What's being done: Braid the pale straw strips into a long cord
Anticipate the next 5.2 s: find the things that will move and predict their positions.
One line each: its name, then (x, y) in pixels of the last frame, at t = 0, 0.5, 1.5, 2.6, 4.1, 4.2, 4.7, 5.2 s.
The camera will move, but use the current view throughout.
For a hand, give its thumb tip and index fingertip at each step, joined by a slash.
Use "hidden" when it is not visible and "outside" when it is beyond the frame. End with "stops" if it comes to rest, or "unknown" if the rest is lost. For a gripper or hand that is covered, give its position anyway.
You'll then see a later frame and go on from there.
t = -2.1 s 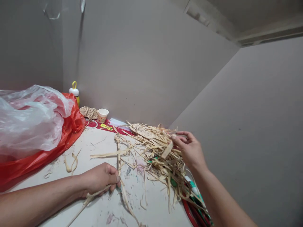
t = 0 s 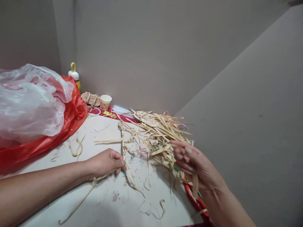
long pale straw strip: (195, 183) (209, 210) stops
wide pale straw strip: hidden hidden (160, 131) (183, 126) (134, 166) (137, 167) (140, 173) (171, 153)
right hand: (181, 147)/(171, 142) (179, 137)/(184, 149) (155, 130)/(161, 134) (189, 109)/(188, 105) (138, 158)/(133, 151) (148, 155)/(142, 149) (148, 183)/(141, 173) (199, 133)/(196, 126)

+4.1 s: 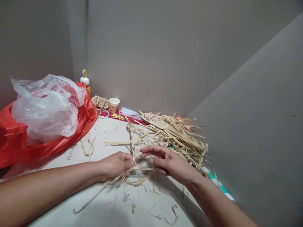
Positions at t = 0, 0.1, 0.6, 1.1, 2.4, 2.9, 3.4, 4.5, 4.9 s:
wide pale straw strip: (144, 167) (148, 169) (150, 175) (183, 155) stops
flat pale straw strip: hidden hidden hidden hidden (137, 210) (138, 211) (141, 210) (148, 212) (161, 212)
left hand: (141, 163)/(131, 168) (141, 164)/(131, 167) (140, 163)/(131, 167) (139, 163)/(134, 169) (139, 165)/(134, 170) (140, 165)/(136, 172) (142, 167)/(138, 175) (140, 165)/(135, 174) (136, 165)/(132, 173)
right hand: (148, 160)/(142, 152) (158, 157)/(151, 151) (158, 185)/(151, 175) (214, 136)/(210, 127) (140, 165)/(140, 168) (144, 165)/(142, 170) (138, 163)/(141, 167) (136, 172)/(133, 159) (137, 169)/(136, 177)

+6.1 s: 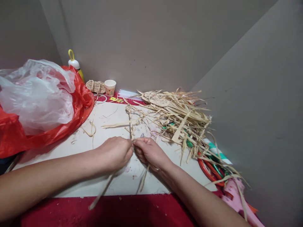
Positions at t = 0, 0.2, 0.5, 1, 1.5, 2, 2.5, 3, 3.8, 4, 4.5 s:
braided straw cord: (131, 129) (131, 129) (131, 130) (131, 130) (131, 130) (131, 130) (131, 130) (131, 131) (131, 131) (131, 133) (130, 136)
flat pale straw strip: (143, 177) (148, 180) (144, 185) (149, 184) (157, 185) (154, 179) (156, 194) (119, 181) (117, 178) (115, 183) (107, 202)
left hand: (132, 148)/(128, 155) (130, 157)/(131, 155) (126, 166)/(128, 164) (132, 143)/(131, 149) (134, 140)/(130, 148) (133, 142)/(131, 151) (136, 143)/(128, 150) (139, 144)/(132, 148) (132, 147)/(128, 152) (133, 147)/(128, 153) (124, 164)/(127, 152)
right hand: (133, 141)/(141, 150) (132, 140)/(138, 148) (131, 142)/(134, 148) (133, 141)/(136, 149) (133, 142)/(133, 151) (134, 145)/(134, 153) (130, 153)/(131, 162) (149, 139)/(149, 148) (133, 146)/(140, 153) (133, 147)/(135, 155) (128, 151)/(137, 158)

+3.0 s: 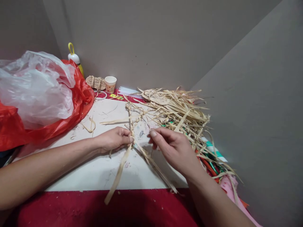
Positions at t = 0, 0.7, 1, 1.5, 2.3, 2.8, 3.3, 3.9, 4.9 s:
flat pale straw strip: (118, 175) (116, 173) (114, 178) (106, 196) (135, 162) (135, 161) (131, 164) (116, 180) (115, 174)
left hand: (139, 141)/(132, 144) (132, 143)/(127, 149) (132, 143)/(128, 149) (124, 160)/(127, 149) (132, 147)/(130, 153) (133, 142)/(128, 148) (131, 144)/(127, 149) (136, 144)/(134, 150) (129, 143)/(125, 151)
right hand: (149, 135)/(148, 145) (132, 142)/(140, 149) (132, 143)/(135, 151) (128, 147)/(136, 154) (130, 144)/(132, 151) (131, 146)/(134, 154) (132, 148)/(135, 159) (126, 182)/(136, 188) (132, 145)/(137, 153)

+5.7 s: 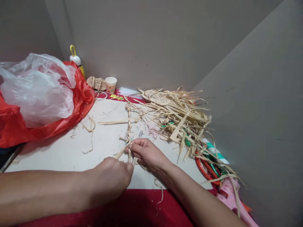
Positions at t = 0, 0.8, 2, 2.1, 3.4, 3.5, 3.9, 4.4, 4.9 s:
wide pale straw strip: (178, 128) (178, 128) (178, 128) (178, 128) (152, 163) (149, 181) (139, 180) (134, 182) (130, 182)
flat pale straw strip: (121, 153) (133, 183) (141, 163) (139, 162) (141, 170) hidden hidden hidden hidden
left hand: (118, 179)/(123, 177) (128, 144)/(127, 150) (134, 143)/(130, 148) (134, 144)/(130, 149) (133, 144)/(129, 149) (133, 143)/(129, 150) (132, 143)/(128, 150) (133, 143)/(128, 150) (136, 143)/(132, 150)
right hand: (127, 144)/(129, 152) (128, 146)/(134, 153) (137, 211)/(148, 214) (149, 204)/(158, 208) (143, 139)/(148, 149) (132, 148)/(136, 157) (132, 146)/(135, 155) (127, 145)/(131, 159) (130, 140)/(129, 147)

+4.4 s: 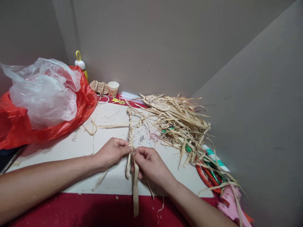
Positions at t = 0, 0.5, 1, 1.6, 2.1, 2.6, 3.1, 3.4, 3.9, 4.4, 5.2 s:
wide pale straw strip: (136, 188) (132, 188) (131, 188) (131, 191) (129, 197) (124, 190) (149, 182) (149, 177) (143, 182) (140, 171) (149, 187)
left hand: (136, 148)/(131, 155) (138, 148)/(135, 155) (135, 150)/(130, 158) (132, 152)/(127, 163) (122, 165)/(125, 160) (126, 141)/(126, 140) (130, 151)/(132, 160) (133, 150)/(130, 160) (132, 151)/(128, 159) (135, 152)/(131, 158) (136, 151)/(125, 158)
right hand: (130, 150)/(133, 164) (133, 145)/(131, 152) (131, 147)/(138, 158) (132, 149)/(137, 157) (129, 152)/(136, 159) (131, 151)/(132, 156) (131, 150)/(133, 158) (130, 152)/(130, 160) (134, 160)/(139, 172) (132, 201)/(144, 214) (126, 149)/(123, 160)

